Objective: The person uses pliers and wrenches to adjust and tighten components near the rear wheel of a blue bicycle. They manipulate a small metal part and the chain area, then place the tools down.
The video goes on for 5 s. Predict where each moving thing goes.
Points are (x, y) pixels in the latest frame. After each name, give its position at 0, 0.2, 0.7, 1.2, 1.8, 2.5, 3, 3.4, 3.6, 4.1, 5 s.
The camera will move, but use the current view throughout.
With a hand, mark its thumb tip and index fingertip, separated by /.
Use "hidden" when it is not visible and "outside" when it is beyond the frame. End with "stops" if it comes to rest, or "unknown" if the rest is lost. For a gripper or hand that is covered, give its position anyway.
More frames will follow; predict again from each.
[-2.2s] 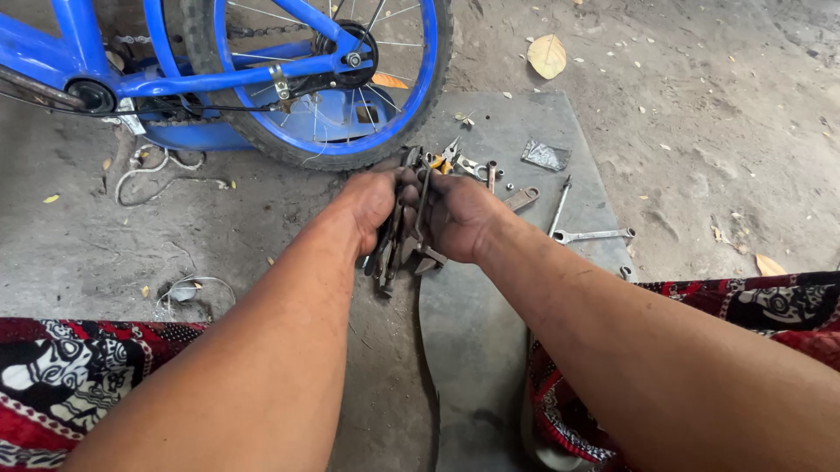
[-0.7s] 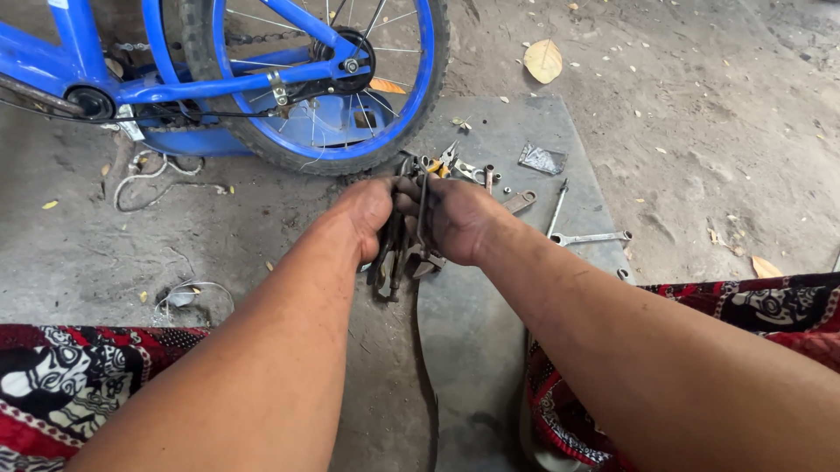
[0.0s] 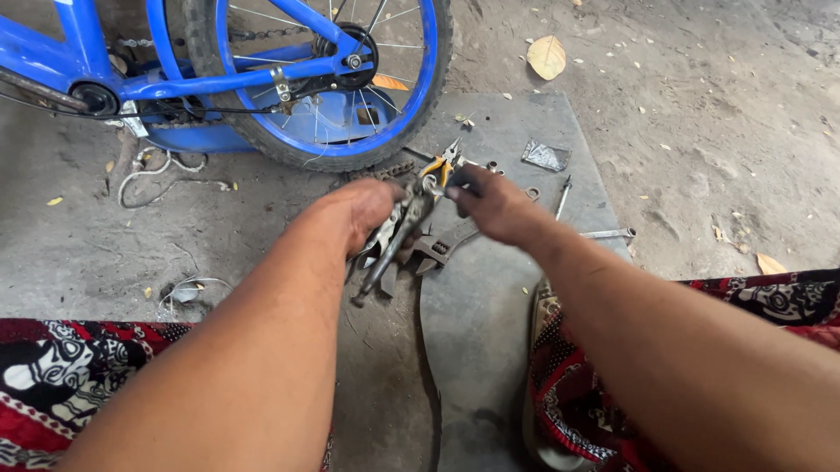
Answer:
metal locking pliers: (398, 233) (392, 232) (392, 232) (394, 232) (401, 222) (405, 219) (405, 218) (388, 234) (389, 232) (379, 228) (401, 229)
offset ring wrench: (459, 194) (466, 190) (425, 212) (422, 204) (424, 199) (427, 193) (426, 195) (457, 194) (454, 190) (471, 191) (432, 211)
left hand: (404, 191)/(421, 213) (397, 191)/(412, 213) (405, 178)/(418, 191) (402, 183)/(422, 179) (410, 168)/(419, 172) (415, 167)/(423, 174) (413, 164)/(424, 165) (407, 192)/(413, 216) (409, 198)/(416, 220) (395, 195)/(410, 209) (409, 179)/(406, 165)
right hand: (447, 190)/(452, 196) (453, 188)/(453, 194) (434, 179)/(410, 182) (433, 170)/(407, 176) (434, 164)/(413, 172) (430, 160)/(415, 168) (434, 159)/(423, 167) (448, 189)/(454, 198) (449, 187)/(457, 194) (460, 160)/(448, 171) (437, 179)/(427, 192)

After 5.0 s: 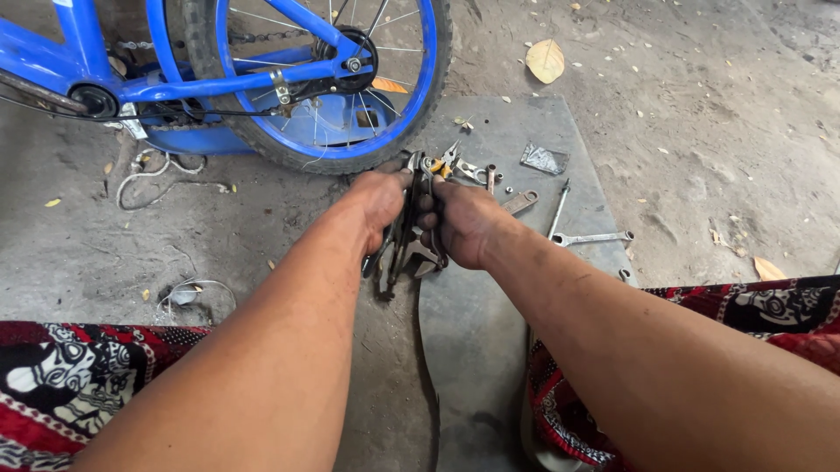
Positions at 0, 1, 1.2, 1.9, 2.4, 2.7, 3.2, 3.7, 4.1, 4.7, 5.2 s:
offset ring wrench: (432, 212) (432, 211) (432, 208) (431, 206) (453, 196) (449, 206) (427, 204) (433, 206) (465, 187) (468, 183) (477, 175)
left hand: (408, 179)/(405, 166) (411, 172)/(426, 175) (406, 171)/(410, 163) (406, 164)/(420, 165) (410, 199)/(422, 212) (387, 179)/(393, 187) (401, 173)/(414, 168) (408, 166)/(424, 185) (403, 196)/(396, 214) (433, 190)/(438, 179) (428, 187)/(423, 202)
right hand: (436, 180)/(426, 193) (435, 175)/(425, 187) (431, 175)/(423, 187) (429, 170)/(422, 185) (451, 193)/(460, 205) (451, 168)/(436, 184) (435, 167)/(411, 174) (429, 167)/(419, 182) (457, 184)/(457, 192) (448, 176)/(448, 196) (449, 183)/(456, 191)

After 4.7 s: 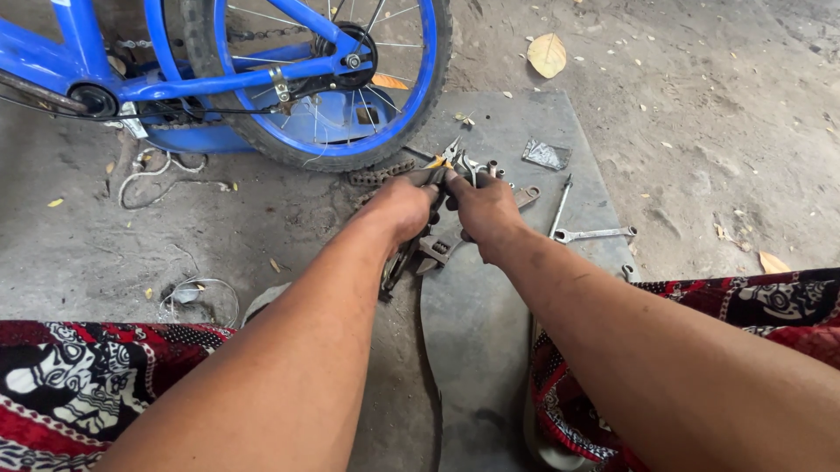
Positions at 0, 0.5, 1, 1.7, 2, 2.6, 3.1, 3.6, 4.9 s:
metal locking pliers: (409, 243) (417, 233) (418, 231) (405, 232) (416, 195) (422, 189) (424, 187) (419, 195) (425, 213)
offset ring wrench: (472, 181) (482, 173) (482, 171) (492, 168) (488, 155) (492, 170) (491, 179) (482, 172) (490, 151)
left hand: (436, 189)/(441, 177) (432, 186)/(427, 200) (436, 182)/(450, 185) (429, 166)/(424, 157) (426, 135)/(432, 127) (449, 140)/(453, 117) (447, 159)/(451, 119) (442, 152)/(451, 129) (448, 165)/(448, 178)
right hand: (452, 174)/(452, 194) (453, 181)/(460, 189) (449, 180)/(456, 171) (456, 170)/(461, 168) (486, 108)/(482, 105) (491, 131)/(486, 128) (489, 141)/(484, 143) (467, 132)/(458, 145) (453, 149)/(461, 143)

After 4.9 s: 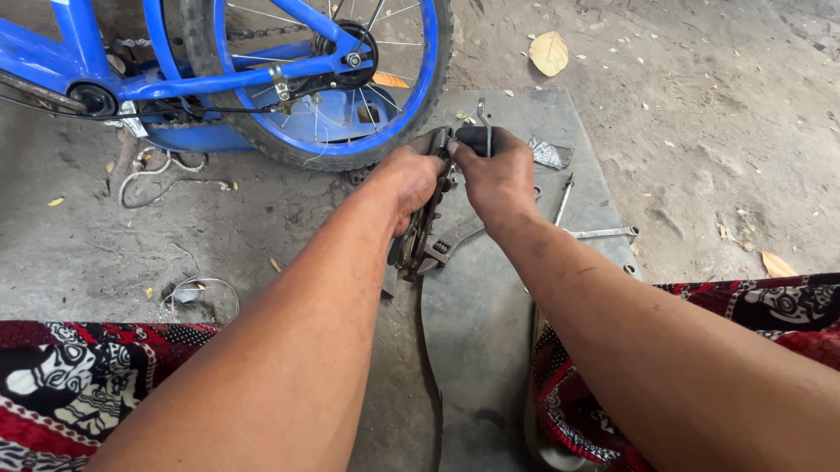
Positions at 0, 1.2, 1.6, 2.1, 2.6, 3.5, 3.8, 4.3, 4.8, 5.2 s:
metal locking pliers: (424, 210) (416, 190) (417, 189) (418, 194) (421, 196) (416, 192) (417, 191) (419, 194) stops
left hand: (448, 161)/(447, 175) (452, 157)/(452, 125) (451, 158)/(450, 122) (450, 162)/(449, 125) (451, 166)/(451, 122) (446, 160)/(447, 125) (447, 161)/(447, 123) (449, 160)/(448, 119) (453, 163)/(454, 126) (452, 160)/(454, 129)
right hand: (452, 145)/(460, 140) (457, 139)/(462, 135) (456, 134)/(461, 130) (461, 131)/(462, 136) (471, 123)/(472, 148) (457, 140)/(462, 134) (456, 138)/(461, 134) (462, 129)/(461, 133) (474, 122)/(465, 149) (468, 123)/(466, 132)

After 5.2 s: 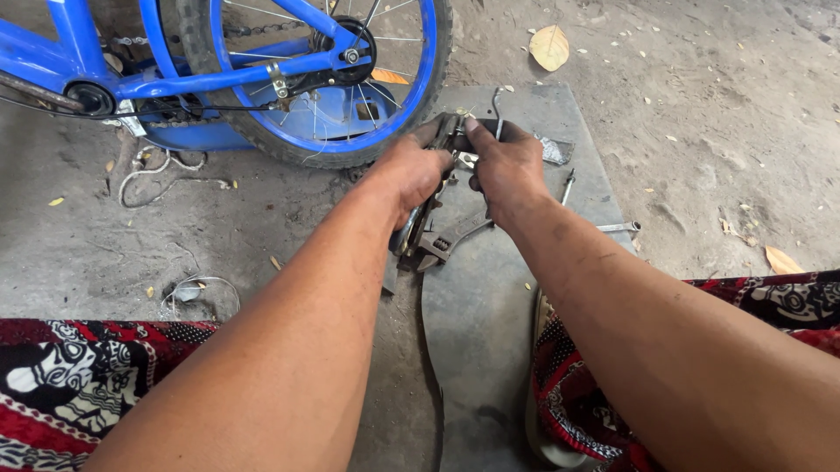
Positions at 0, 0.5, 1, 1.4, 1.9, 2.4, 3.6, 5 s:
metal locking pliers: (427, 194) (419, 191) (422, 191) (424, 192) (427, 195) (422, 193) (404, 204) (425, 211)
offset ring wrench: (497, 138) (498, 142) (502, 143) (501, 140) (498, 132) (502, 140) (484, 163) (491, 176)
left hand: (453, 159)/(455, 127) (449, 159)/(452, 119) (454, 159)/(458, 121) (455, 155)/(451, 113) (457, 164)/(457, 114) (449, 155)/(451, 124) (428, 160)/(439, 172) (458, 166)/(469, 141)
right hand: (470, 121)/(468, 130) (457, 136)/(466, 138) (461, 131)/(468, 135) (467, 121)/(473, 136) (482, 112)/(472, 141) (464, 129)/(472, 135) (473, 133)/(469, 153) (476, 131)/(466, 153)

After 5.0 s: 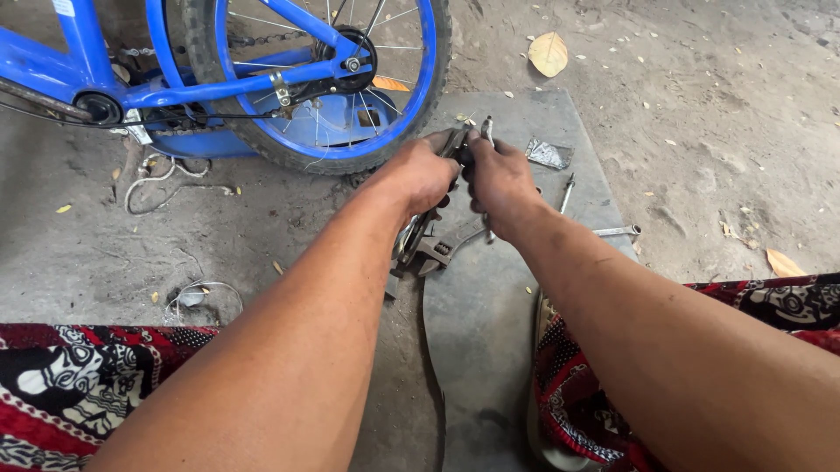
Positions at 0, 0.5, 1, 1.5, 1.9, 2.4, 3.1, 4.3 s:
metal locking pliers: (424, 212) (405, 207) (396, 210) (395, 207) (408, 215) (410, 218) (377, 221) (401, 203)
offset ring wrench: (488, 177) (474, 162) (461, 168) (457, 161) (438, 180) (444, 188) (435, 203) (435, 177)
left hand: (456, 168)/(466, 143) (430, 159)/(435, 173) (423, 178)/(434, 181) (423, 167)/(437, 157) (428, 127)/(417, 112) (429, 139)/(428, 136) (397, 195)/(391, 222) (409, 134)/(422, 122)
right hand: (473, 133)/(464, 155) (475, 153)/(460, 159) (452, 167)/(455, 169) (450, 158)/(455, 165) (441, 138)/(428, 153) (454, 143)/(436, 159) (441, 205)/(441, 194) (443, 134)/(428, 158)

